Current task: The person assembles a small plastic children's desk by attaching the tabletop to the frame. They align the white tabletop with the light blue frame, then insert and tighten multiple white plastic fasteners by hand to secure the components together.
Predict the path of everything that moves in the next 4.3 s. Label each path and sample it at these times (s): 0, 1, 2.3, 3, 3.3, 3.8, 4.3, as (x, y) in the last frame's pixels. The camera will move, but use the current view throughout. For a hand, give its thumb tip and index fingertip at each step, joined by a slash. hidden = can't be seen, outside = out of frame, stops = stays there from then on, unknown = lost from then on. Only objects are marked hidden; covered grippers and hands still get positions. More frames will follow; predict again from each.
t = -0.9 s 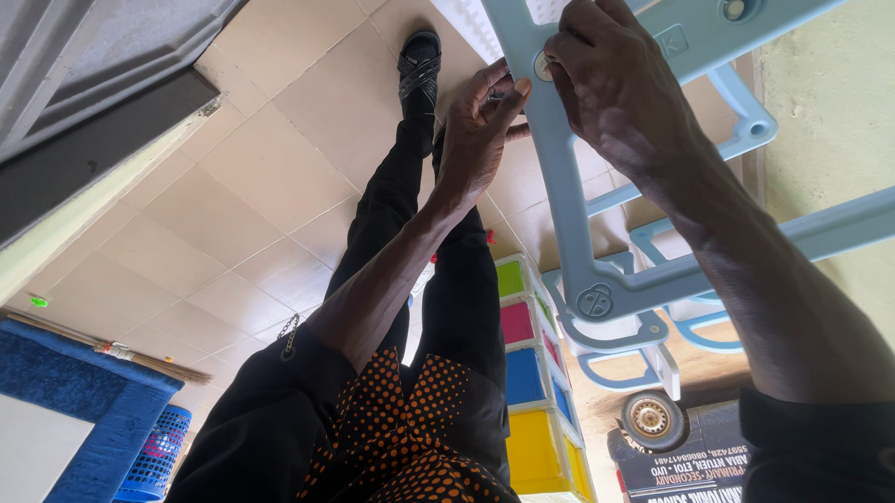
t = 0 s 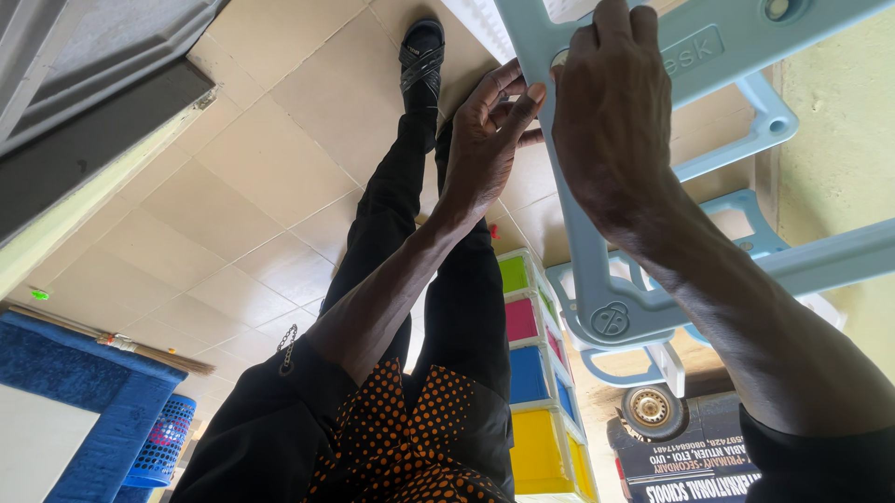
white plastic screw fastener: (564, 63) (568, 67) (630, 175) (627, 166) (627, 173) stops
left hand: (535, 99)/(530, 59) (533, 54)/(546, 18) (609, 157)/(609, 117) (609, 150)/(606, 104) (608, 158)/(607, 116) (604, 158)/(606, 121) (615, 154)/(614, 112)
right hand: (562, 73)/(581, 64) (573, 62)/(576, 61) (635, 185)/(641, 164) (626, 174)/(633, 171) (624, 194)/(630, 175) (620, 201)/(625, 180) (625, 201)/(633, 166)

